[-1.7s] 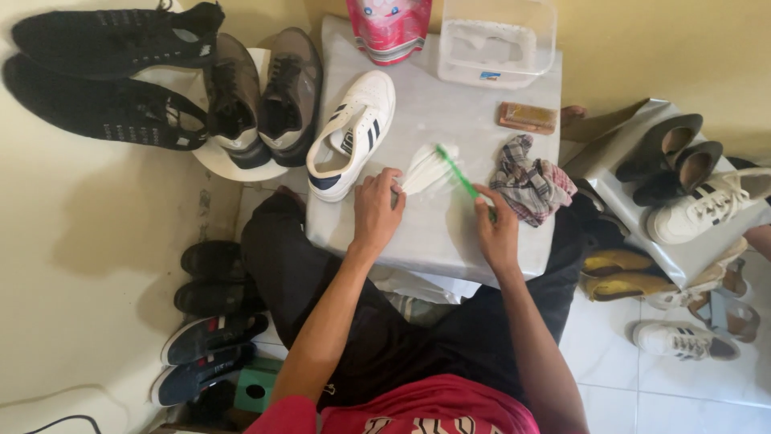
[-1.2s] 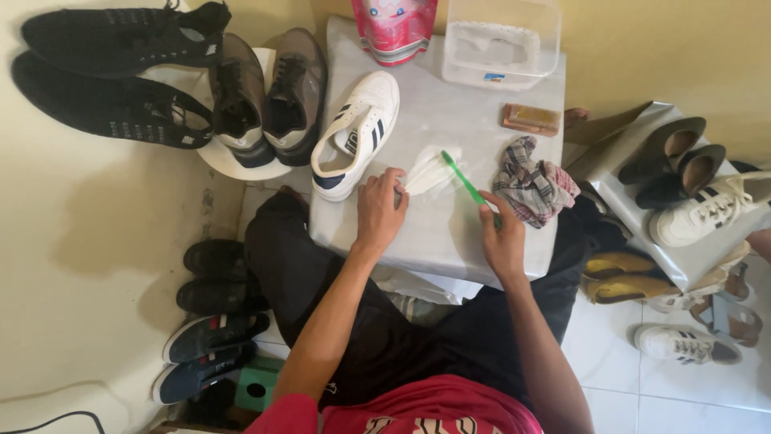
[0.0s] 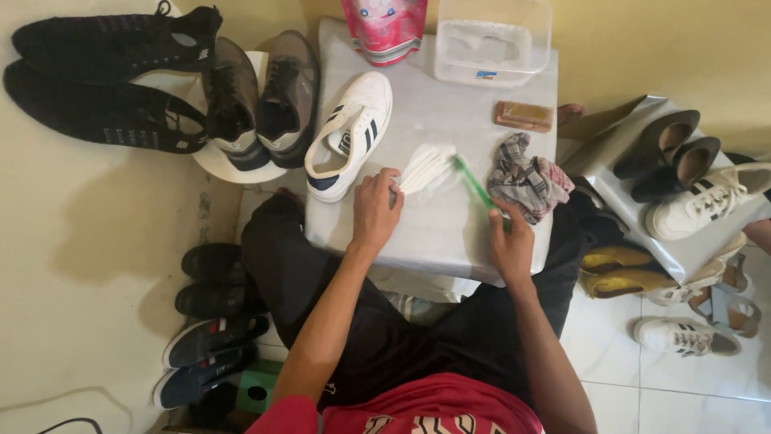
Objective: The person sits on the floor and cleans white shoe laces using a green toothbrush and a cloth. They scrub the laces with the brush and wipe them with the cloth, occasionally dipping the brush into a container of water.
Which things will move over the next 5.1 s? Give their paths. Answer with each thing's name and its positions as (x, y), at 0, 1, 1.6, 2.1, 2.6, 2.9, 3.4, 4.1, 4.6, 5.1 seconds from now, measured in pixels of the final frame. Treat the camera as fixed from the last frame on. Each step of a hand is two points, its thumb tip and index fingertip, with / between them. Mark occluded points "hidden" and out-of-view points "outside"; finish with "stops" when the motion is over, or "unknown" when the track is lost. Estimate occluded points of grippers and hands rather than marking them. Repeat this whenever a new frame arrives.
green toothbrush: (479, 192) (477, 189) (451, 199) (449, 203) (447, 203) (448, 200) (455, 195) (437, 210) (442, 204) (446, 203)
right hand: (493, 213)/(490, 204) (491, 213)/(488, 203) (470, 222)/(462, 204) (468, 223)/(461, 208) (467, 223)/(457, 204) (465, 221)/(455, 209) (470, 219)/(459, 216) (458, 229)/(446, 228) (464, 225)/(454, 222) (462, 222)/(456, 225)

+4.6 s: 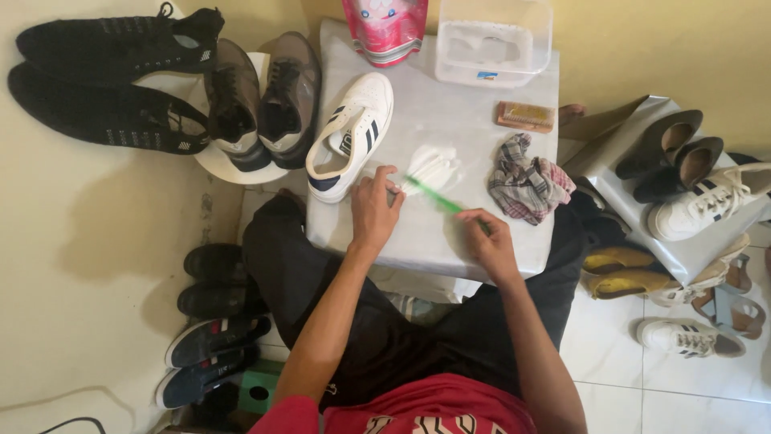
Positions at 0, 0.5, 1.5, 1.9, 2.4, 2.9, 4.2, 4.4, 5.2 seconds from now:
green toothbrush: (445, 203) (448, 201) (442, 208) (472, 189) (468, 191) (472, 189) (458, 205) (481, 190) (460, 215)
right hand: (466, 223)/(457, 220) (464, 221)/(459, 223) (467, 222)/(458, 218) (486, 217)/(474, 213) (480, 218)/(469, 216) (484, 218)/(473, 217) (481, 238)/(471, 225) (490, 222)/(479, 220) (484, 246)/(476, 235)

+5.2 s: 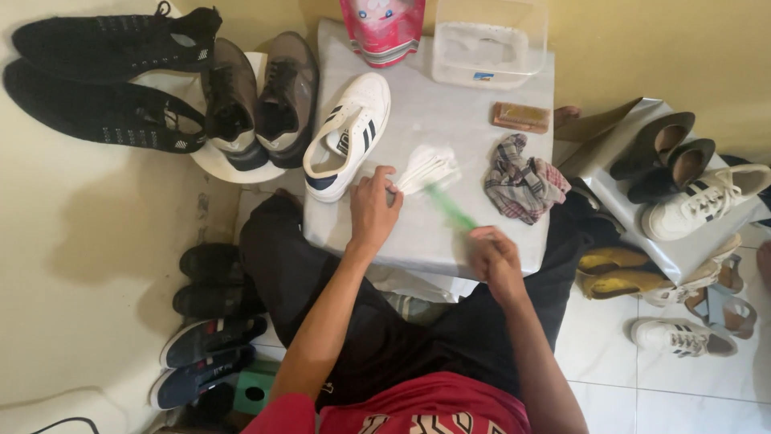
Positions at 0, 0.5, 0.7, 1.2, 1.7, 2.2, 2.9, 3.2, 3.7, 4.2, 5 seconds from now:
green toothbrush: (457, 215) (448, 211) (462, 195) (459, 196) (459, 189) (460, 191) (458, 191) (453, 198) (473, 194) (475, 190) (574, 143)
left hand: (399, 195)/(395, 174) (398, 195)/(395, 174) (398, 194)/(394, 172) (396, 195)/(393, 174) (397, 194)/(394, 172) (395, 193)/(392, 171) (394, 195)/(392, 173) (396, 194)/(395, 173) (397, 193)/(399, 176) (391, 194)/(398, 189) (402, 186)/(405, 172)
right hand: (480, 245)/(472, 234) (471, 235)/(461, 230) (477, 227)/(467, 222) (472, 224)/(460, 221) (470, 215)/(459, 214) (471, 220)/(461, 218) (472, 222)/(460, 218) (473, 222)/(460, 221) (490, 225)/(493, 203) (494, 221)/(486, 219) (506, 184)/(556, 180)

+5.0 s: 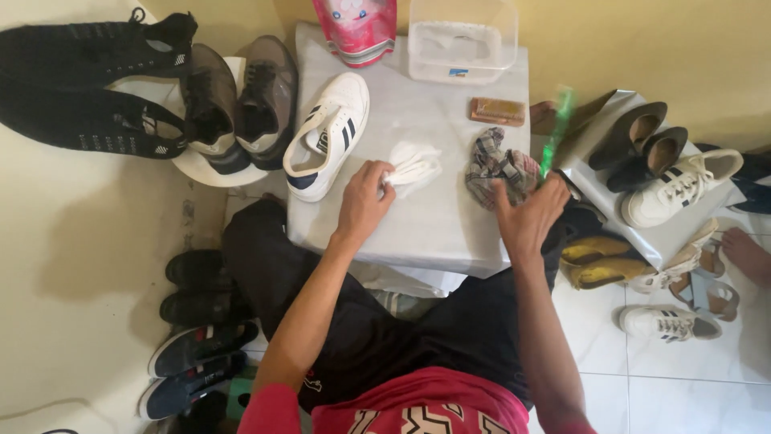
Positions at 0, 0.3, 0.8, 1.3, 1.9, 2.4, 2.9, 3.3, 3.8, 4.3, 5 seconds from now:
green toothbrush: (553, 139) (514, 136) (474, 97) (403, 108) (394, 148) (436, 155) (401, 191) (364, 161) (439, 129) (416, 123) (362, 169)
bunch of white shoelaces: (407, 170) (389, 177) (374, 173) (363, 167) (358, 167) (359, 169) (351, 166) (340, 167) (350, 171) stops
plaid cloth: (501, 170) (497, 161) (471, 139) (416, 142) (409, 169) (432, 189) (408, 198) (409, 201) (481, 189) (441, 176) (422, 192)
left hand: (388, 187)/(391, 172) (384, 177)/(389, 168) (369, 175)/(373, 172) (358, 173)/(355, 167) (356, 172)/(351, 168) (357, 171)/(353, 168) (346, 170)/(344, 169) (339, 167)/(335, 168) (350, 170)/(344, 169) (352, 173)/(345, 172) (352, 178)/(347, 181)
right hand: (490, 181)/(538, 175) (486, 188)/(511, 180) (452, 163)/(475, 147) (398, 161)/(420, 151) (407, 213)/(415, 169) (432, 206)/(457, 202) (380, 222)/(401, 190) (365, 204)/(381, 191) (445, 173)/(459, 167) (414, 170)/(430, 150) (371, 200)/(387, 183)

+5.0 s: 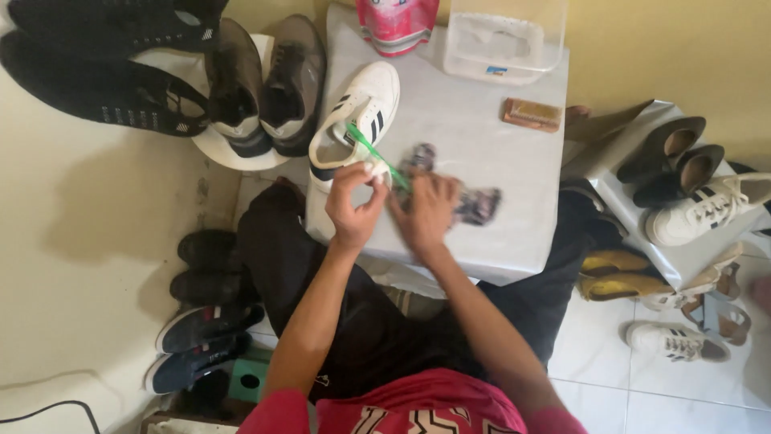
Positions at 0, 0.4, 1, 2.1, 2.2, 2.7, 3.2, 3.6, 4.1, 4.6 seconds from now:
green toothbrush: (382, 160) (556, 126) (374, 158) (492, 122) (489, 124) (504, 157) (462, 186) (449, 196) (469, 193) (465, 194)
bunch of white shoelaces: (377, 170) (393, 175) (369, 171) (431, 170) (444, 164) (446, 154) (430, 165) (437, 166) (436, 165) (441, 159)
plaid cloth: (443, 190) (567, 192) (437, 226) (533, 183) (536, 180) (526, 178) stops
left hand: (376, 172)/(371, 174) (392, 176)/(388, 178) (369, 173)/(364, 176) (432, 171)/(427, 163) (446, 166)/(439, 155) (436, 164)/(430, 156) (413, 187)/(414, 172) (416, 188)/(418, 183) (416, 186)/(417, 183) (419, 181)/(419, 179)
right hand: (388, 193)/(406, 178) (560, 169)/(559, 171) (382, 199)/(392, 189) (499, 160)/(513, 158) (493, 162)/(513, 159) (524, 194)/(506, 201) (484, 205)/(472, 216) (474, 212)/(465, 222) (493, 212)/(481, 224) (491, 212)/(476, 217)

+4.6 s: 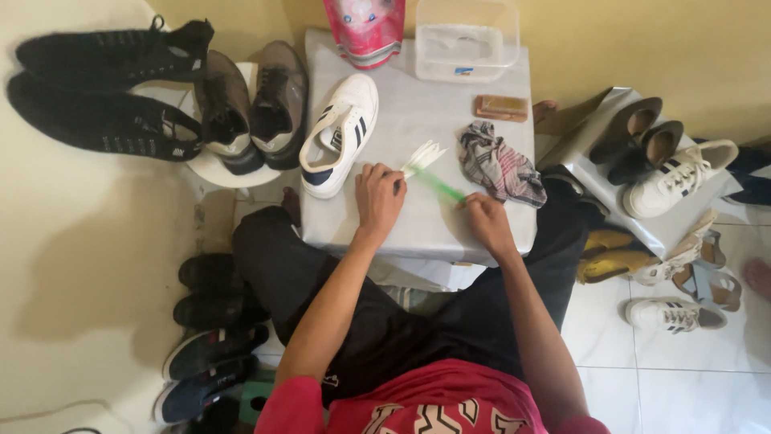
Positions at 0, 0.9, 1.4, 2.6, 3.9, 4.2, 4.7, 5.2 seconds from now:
green toothbrush: (446, 189) (457, 169) (506, 59) (486, 61) (453, 172) (457, 168) (462, 180) (475, 176)
right hand: (471, 203)/(459, 209) (478, 189)/(469, 194) (535, 82)/(529, 94) (511, 84)/(499, 92) (466, 191)/(467, 184) (471, 187)/(470, 177) (476, 193)/(477, 185) (485, 187)/(488, 183)

